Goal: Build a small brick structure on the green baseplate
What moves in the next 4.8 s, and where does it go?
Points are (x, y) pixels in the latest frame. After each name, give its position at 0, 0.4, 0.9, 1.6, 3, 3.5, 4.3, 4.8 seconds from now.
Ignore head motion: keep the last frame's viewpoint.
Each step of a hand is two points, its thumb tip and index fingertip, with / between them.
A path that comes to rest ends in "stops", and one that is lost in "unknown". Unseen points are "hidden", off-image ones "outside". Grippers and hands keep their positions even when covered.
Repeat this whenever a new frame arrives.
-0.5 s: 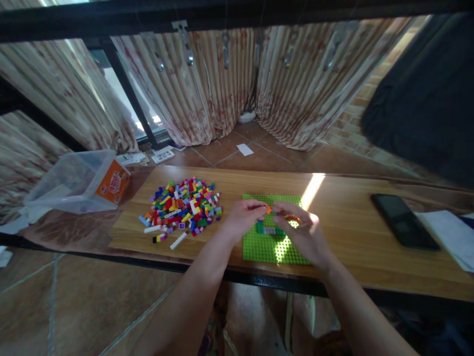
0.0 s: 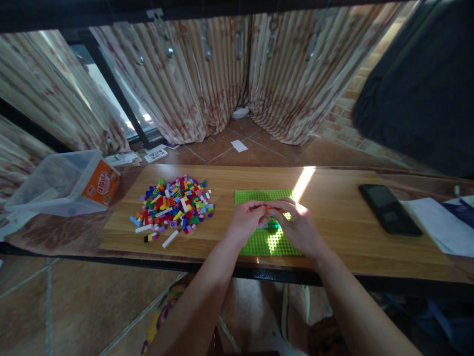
small orange brick: (267, 209) (275, 215) (275, 217) (273, 217) hidden hidden hidden hidden
left hand: (265, 208)/(270, 207) (255, 210)/(260, 209) (268, 218)/(270, 211) (270, 219)/(272, 211) (274, 217)/(274, 212) (276, 217)/(275, 211) (276, 220)/(276, 216) (276, 221)/(275, 217)
right hand: (272, 210)/(265, 207) (278, 216)/(274, 217) (278, 218)/(274, 219) (277, 221)/(271, 219) (275, 217)/(273, 219) stops

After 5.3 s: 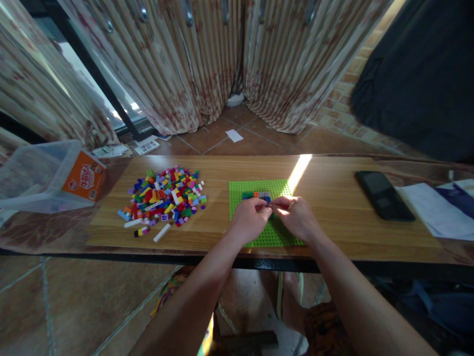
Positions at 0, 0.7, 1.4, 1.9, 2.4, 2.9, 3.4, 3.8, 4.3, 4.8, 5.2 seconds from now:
left hand: (271, 209)/(271, 208) (271, 212)/(274, 211) (272, 212)/(273, 212) (271, 212)/(273, 211) (269, 211)/(272, 210) (266, 218)/(270, 217) (265, 217)/(269, 220) (265, 217)/(269, 220) (263, 210)/(267, 212) stops

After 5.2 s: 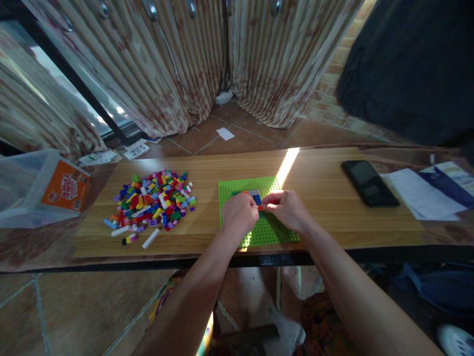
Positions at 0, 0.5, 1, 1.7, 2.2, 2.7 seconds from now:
left hand: (254, 207)/(256, 210) (253, 210)/(256, 210) (246, 198)/(250, 203) (240, 200)/(240, 195) (252, 193)/(245, 181) (263, 196)/(253, 180)
right hand: (266, 206)/(261, 207) (264, 207)/(260, 207) (275, 195)/(272, 196) (257, 203)/(252, 195) (264, 192)/(255, 188) (315, 172)/(308, 166)

